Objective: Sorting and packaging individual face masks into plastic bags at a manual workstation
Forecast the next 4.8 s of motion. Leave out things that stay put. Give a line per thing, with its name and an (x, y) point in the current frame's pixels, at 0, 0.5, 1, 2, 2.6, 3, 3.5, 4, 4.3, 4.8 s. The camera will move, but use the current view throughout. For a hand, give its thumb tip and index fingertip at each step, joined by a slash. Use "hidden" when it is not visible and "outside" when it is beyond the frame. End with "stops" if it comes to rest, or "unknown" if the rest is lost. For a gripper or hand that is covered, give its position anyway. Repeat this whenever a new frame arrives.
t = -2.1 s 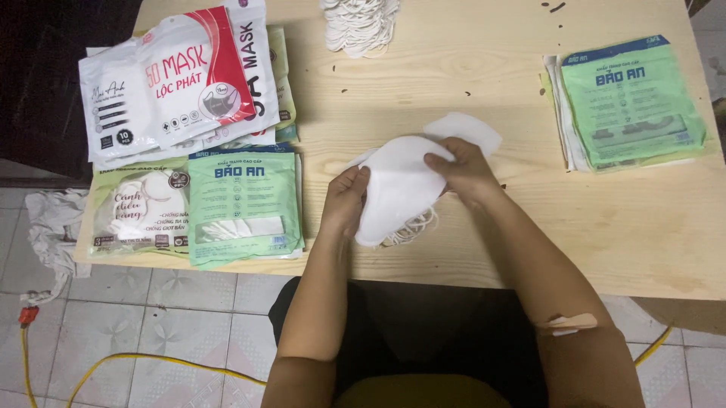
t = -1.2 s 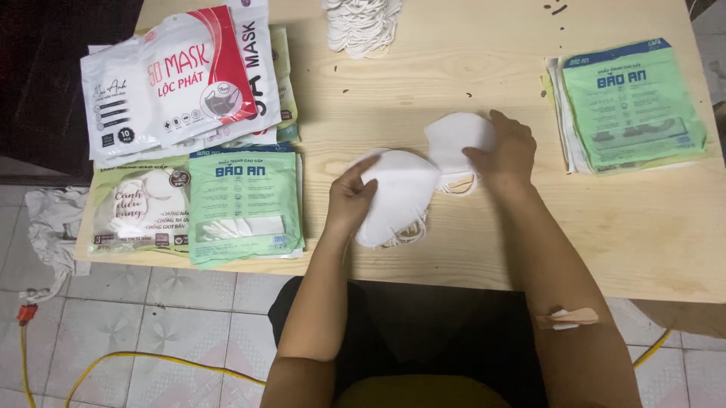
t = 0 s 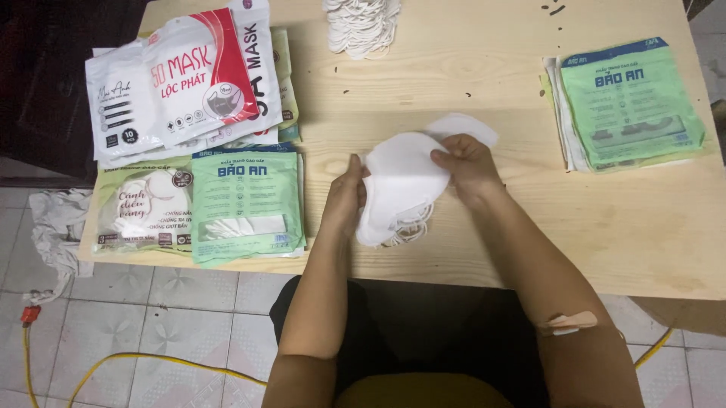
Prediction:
bundle of white face masks: (391, 199) (388, 203) (391, 200) (392, 197) (383, 202) (395, 198) (385, 202) (398, 193) (391, 194) (333, 163)
loose pile of white face masks: (463, 133) (463, 133) (463, 133) hidden hidden hidden hidden hidden hidden (395, 187)
white face mask: hidden (426, 162) (405, 178) hidden hidden hidden hidden hidden hidden hidden
white face mask: hidden hidden hidden (454, 148) (421, 169) (398, 191) (436, 163) (400, 187) hidden hidden
left hand: (360, 153)/(381, 169) (370, 169)/(373, 166) (358, 170)/(370, 174) (372, 178)/(376, 168) (364, 164)/(378, 167) (372, 172)/(380, 170) (375, 175)/(376, 178) (364, 169)/(367, 158) (365, 167)/(374, 164) (300, 156)/(306, 148)
right hand: (428, 150)/(437, 146) (443, 140)/(453, 129) (436, 147)/(442, 143) (467, 147)/(482, 135) (438, 153)/(447, 131) (415, 159)/(418, 149) (460, 132)/(457, 134) (419, 150)/(418, 150) (410, 155)/(412, 148) (368, 245)/(361, 223)

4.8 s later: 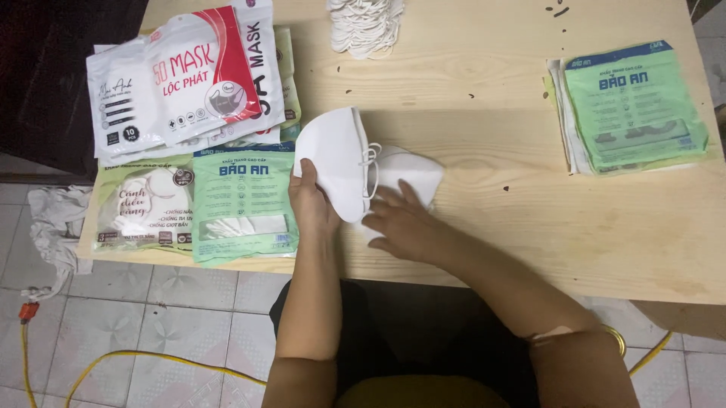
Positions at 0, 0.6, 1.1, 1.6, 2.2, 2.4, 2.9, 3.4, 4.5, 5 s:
bundle of white face masks: (337, 162) (390, 190) (387, 189) (382, 186) (391, 187) (396, 194) (392, 188) (378, 178) (387, 181) (383, 179)
loose pile of white face masks: (402, 187) (459, 159) stops
white face mask: hidden hidden (464, 158) (463, 157) (406, 192) (403, 196) hidden hidden hidden hidden
white face mask: hidden hidden hidden hidden hidden hidden (461, 157) (443, 173) hidden hidden
left hand: (304, 155)/(311, 147) (367, 166)/(375, 165) (370, 165)/(378, 164) (361, 166)/(371, 163) (375, 167)/(387, 164) (381, 172)/(392, 167) (367, 168)/(378, 163) (355, 164)/(362, 158) stops
right hand: (372, 245)/(365, 223) (467, 151)/(489, 111) (485, 144)/(494, 129) (490, 135)/(491, 130) (425, 165)/(426, 154) (414, 168)/(417, 157) (467, 155)/(484, 121) (458, 150)/(464, 139) (466, 154)/(491, 114) (482, 127)/(486, 120)

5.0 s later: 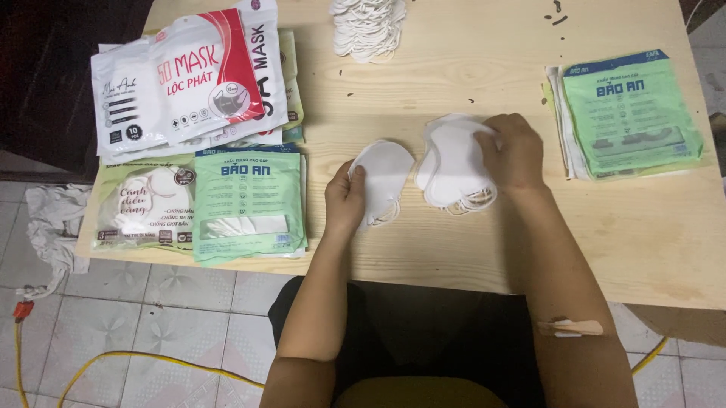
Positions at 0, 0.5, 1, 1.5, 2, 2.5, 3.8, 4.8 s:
bundle of white face masks: (383, 180) (388, 186) (387, 186) (386, 185) (377, 186) (396, 192) (383, 185) (380, 195)
white face mask: (461, 161) (403, 188) hidden hidden hidden hidden hidden hidden
white face mask: hidden hidden (455, 164) (461, 160) (423, 186) (401, 192) hidden hidden
left hand: (357, 166)/(365, 160) (363, 167)/(372, 163) (362, 168)/(370, 161) (361, 166)/(370, 160) (365, 168)/(374, 163) (378, 172)/(385, 166) (362, 170)/(369, 159) (368, 164)/(379, 174)
right hand: (481, 130)/(485, 123) (419, 164)/(423, 155) (457, 142)/(464, 126) (474, 154)/(492, 117) (444, 162)/(450, 145) (410, 166)/(415, 150) (476, 141)/(482, 130) (445, 154)/(448, 144)

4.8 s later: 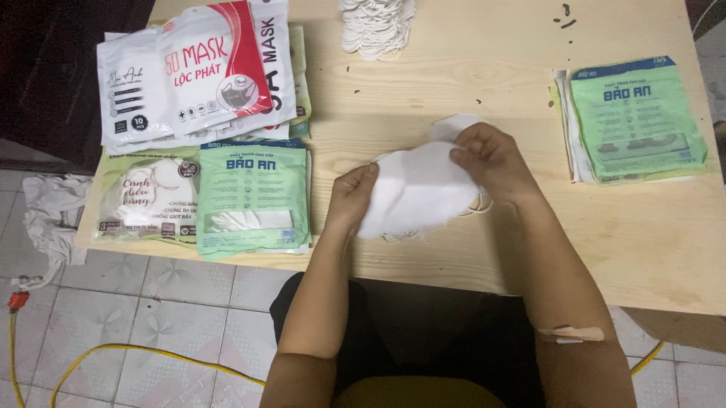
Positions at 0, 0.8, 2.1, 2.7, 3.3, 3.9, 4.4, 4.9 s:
white face mask: hidden (463, 163) (411, 188) hidden hidden hidden hidden hidden
white face mask: hidden hidden hidden (464, 162) (468, 151) (443, 186) (407, 186) (422, 186)
right hand: (452, 155)/(455, 144) (472, 156)/(490, 126) (419, 167)/(425, 151) (469, 158)/(490, 126) (501, 125)/(504, 118) (466, 142)/(467, 131) (427, 155)/(429, 149) (448, 148)/(450, 139)

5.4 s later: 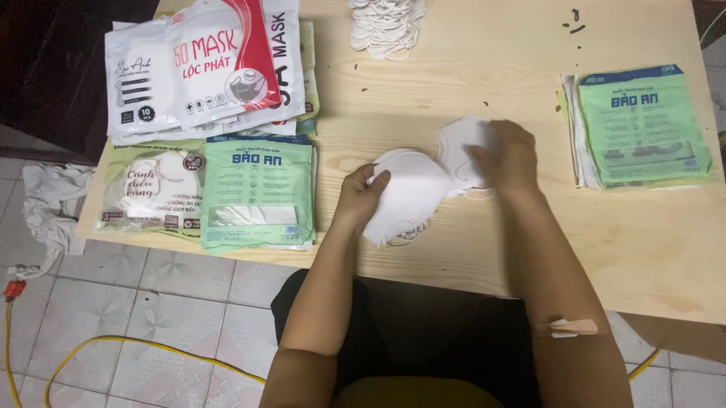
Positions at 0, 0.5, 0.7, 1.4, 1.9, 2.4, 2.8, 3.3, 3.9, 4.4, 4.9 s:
white face mask: (466, 152) (469, 150) (472, 147) (413, 180) (410, 176) (405, 182) hidden hidden hidden hidden hidden
white face mask: hidden hidden hidden hidden hidden hidden hidden (467, 151) (467, 150) (469, 158) (407, 182)
left hand: (386, 171)/(389, 169) (387, 169)/(389, 164) (385, 171)/(387, 162) (380, 163)/(388, 159) (377, 164)/(386, 158) (372, 162)/(382, 157) (381, 167)/(386, 160) (381, 166)/(386, 158) (380, 166)/(385, 158) (375, 165)/(381, 158) (377, 161)/(384, 157)
right hand: (472, 145)/(487, 122) (493, 145)/(503, 129) (496, 134)/(506, 125) (444, 155)/(449, 142) (443, 147)/(442, 141) (439, 156)/(434, 154) (458, 147)/(465, 136) (477, 157)/(501, 127) (501, 134)/(500, 124) (502, 123)/(510, 115) (437, 156)/(438, 149)

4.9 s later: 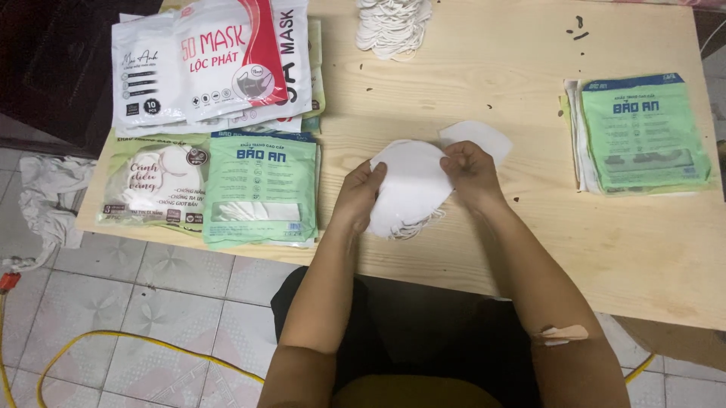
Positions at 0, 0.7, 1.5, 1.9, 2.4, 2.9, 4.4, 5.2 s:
white face mask: hidden hidden (475, 147) (447, 164) hidden hidden hidden hidden
white face mask: hidden hidden hidden hidden (463, 151) (469, 151) (471, 149) (431, 171)
right hand: (442, 160)/(444, 153) (441, 162)/(441, 154) (504, 132)/(512, 128) (471, 144)/(477, 138) (469, 147)/(477, 136) (481, 156)/(494, 137) (481, 157)/(504, 136) (452, 158)/(463, 132)

